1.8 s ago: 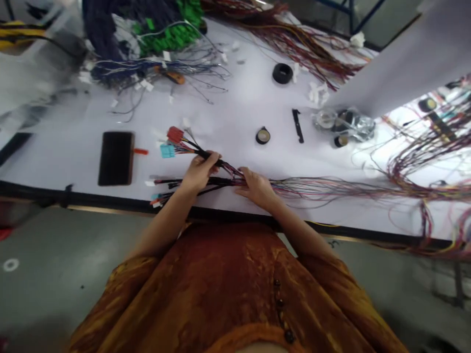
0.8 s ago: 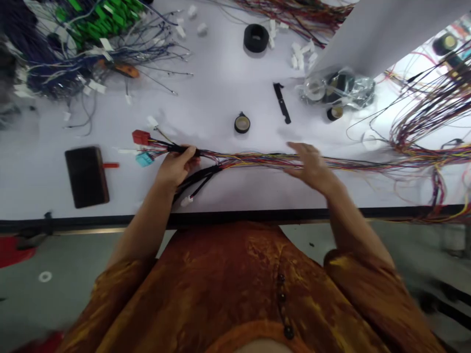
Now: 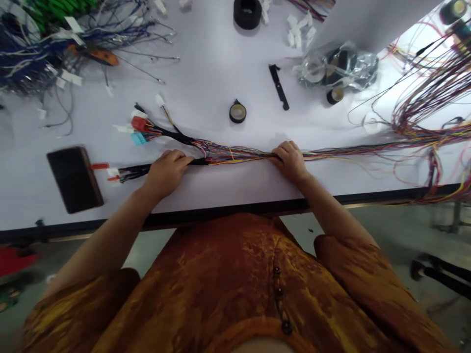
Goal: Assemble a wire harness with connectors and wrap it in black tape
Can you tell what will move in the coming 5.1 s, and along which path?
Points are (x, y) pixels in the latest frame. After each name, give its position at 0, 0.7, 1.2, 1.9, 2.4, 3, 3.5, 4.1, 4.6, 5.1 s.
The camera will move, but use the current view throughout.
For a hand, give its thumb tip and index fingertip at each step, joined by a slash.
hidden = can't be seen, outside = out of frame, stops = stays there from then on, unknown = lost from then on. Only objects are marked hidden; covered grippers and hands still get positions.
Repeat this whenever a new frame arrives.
multicolored wire harness with connectors: (213, 154) (216, 157) (210, 156) (199, 154) (198, 156) (196, 159) (202, 158) (199, 156) (191, 156) (193, 159)
small black tape roll: (238, 112) (238, 112) (238, 112) (238, 112) (238, 112) (238, 112) (237, 111) (201, 138) (190, 165) (190, 163)
left hand: (189, 168)/(195, 165) (204, 155)/(207, 154) (174, 151)/(185, 146) (186, 151)/(185, 141) (183, 152)/(180, 150) (187, 151)/(187, 148) (186, 146)/(185, 147) (187, 147)/(184, 146) (188, 144)/(183, 147) (188, 147)/(185, 150)
right hand: (270, 156)/(269, 156) (260, 157)/(258, 157) (239, 159)/(240, 149) (192, 150)/(194, 150) (195, 150)/(195, 149) (192, 152)/(196, 153) (236, 107)/(241, 107) (185, 124)/(197, 133) (187, 151)/(193, 156) (194, 159)/(191, 153)

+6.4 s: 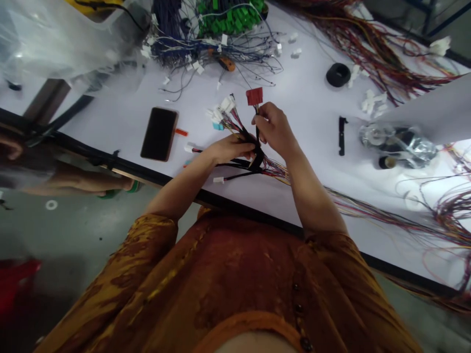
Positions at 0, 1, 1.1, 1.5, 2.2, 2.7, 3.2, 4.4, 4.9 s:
small black tape roll: (257, 163) (259, 161) (260, 161) (260, 160) (274, 160) (260, 168) (269, 155) hidden (281, 148)
left hand: (257, 149)/(256, 149) (261, 147)/(257, 151) (261, 148)/(257, 153) (264, 146)/(258, 151) (257, 147)/(254, 152) (260, 148)/(258, 151) (265, 155)/(264, 156) (269, 157)/(263, 156) (268, 154)/(260, 152)
right hand: (251, 117)/(254, 122) (245, 115)/(252, 117) (246, 113)/(254, 116) (242, 117)/(247, 118) (271, 159)/(270, 151) (253, 172)/(250, 161) (252, 160)/(259, 148) unknown

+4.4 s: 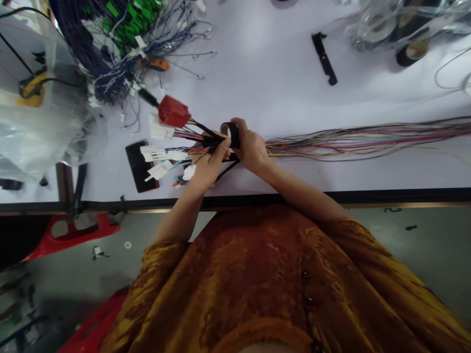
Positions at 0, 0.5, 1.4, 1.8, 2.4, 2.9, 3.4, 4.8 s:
multicolored wire harness with connectors: (228, 147) (235, 142) (240, 143) (239, 136) (238, 142) (241, 143) (242, 143) (240, 147)
small black tape roll: hidden (237, 126) (240, 128) (233, 149) (237, 138) (253, 132) (236, 153) (257, 138)
left hand: (230, 140)/(227, 142) (232, 136)/(227, 138) (238, 142)/(233, 141) (235, 126)/(227, 129) (238, 137)/(232, 137) (238, 137)/(231, 139) (239, 136)/(233, 137) (230, 148)/(224, 145)

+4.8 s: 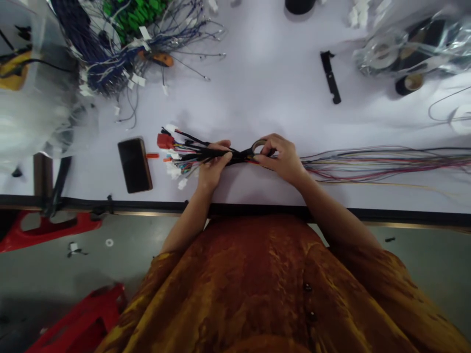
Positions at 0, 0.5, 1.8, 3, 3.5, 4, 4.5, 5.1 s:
multicolored wire harness with connectors: (241, 156) (246, 152) (244, 167) (242, 160) (241, 160) (239, 163) (240, 173) (237, 159)
small black tape roll: (260, 149) (261, 142) (237, 165) (242, 151) (240, 142) (231, 172) (240, 165) (235, 173)
left hand: (232, 156)/(225, 152) (209, 138)/(209, 141) (237, 168)/(234, 163) (231, 160)/(225, 159) (234, 163)/(229, 158) (232, 156)/(229, 155) (241, 172)/(237, 169) (233, 152)/(230, 153)
right hand: (255, 157)/(265, 156) (261, 155)/(268, 142) (245, 174)/(247, 170) (389, 161)/(397, 148) (238, 145)/(236, 146) (244, 183)/(237, 179) (239, 176)/(233, 170) (246, 171)/(238, 170)

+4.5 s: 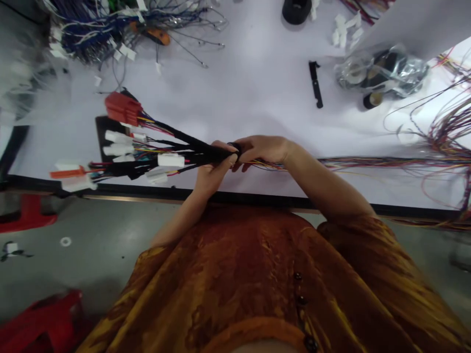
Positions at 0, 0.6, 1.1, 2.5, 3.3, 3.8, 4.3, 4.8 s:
multicolored wire harness with connectors: (235, 156) (233, 144) (235, 150) (243, 151) (240, 150) (240, 153) (241, 154) (236, 159)
small black tape roll: (235, 151) (230, 158) (232, 165) (232, 146) (229, 160) (243, 142) (247, 137) (230, 150)
left hand: (237, 155)/(233, 152) (230, 136)/(226, 138) (236, 142)/(231, 144) (241, 165)/(242, 161) (228, 143)/(223, 148) (224, 147)/(219, 151) (223, 144)/(219, 151) (228, 150)/(218, 158)
right hand: (233, 162)/(227, 156) (240, 157)/(232, 156) (229, 155)/(229, 140) (220, 145)/(221, 146) (234, 181)/(224, 160) (246, 153)/(237, 153) (245, 142)/(244, 139) (230, 148)/(231, 145)

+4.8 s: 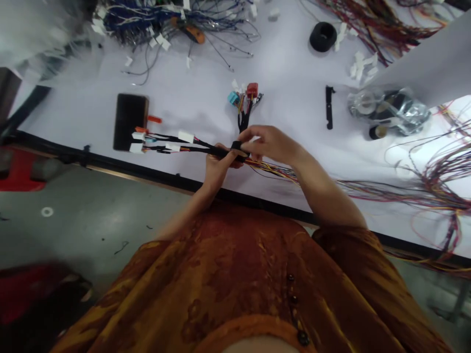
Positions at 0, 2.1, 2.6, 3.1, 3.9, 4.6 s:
multicolored wire harness with connectors: (244, 159) (252, 175) (243, 166) (244, 163) (251, 167) (255, 165)
small black tape roll: (240, 149) (249, 163) (238, 179) (243, 159) (245, 179) (259, 156)
left hand: (239, 149)/(227, 155) (249, 158)/(260, 152) (243, 148)/(233, 147) (244, 155)/(238, 151) (243, 145)/(235, 147) (256, 158)/(248, 154)
right hand: (241, 147)/(242, 145) (256, 175)/(252, 168) (247, 188)/(239, 177) (237, 171)/(240, 150) (246, 183)/(249, 171) (257, 168)/(249, 155)

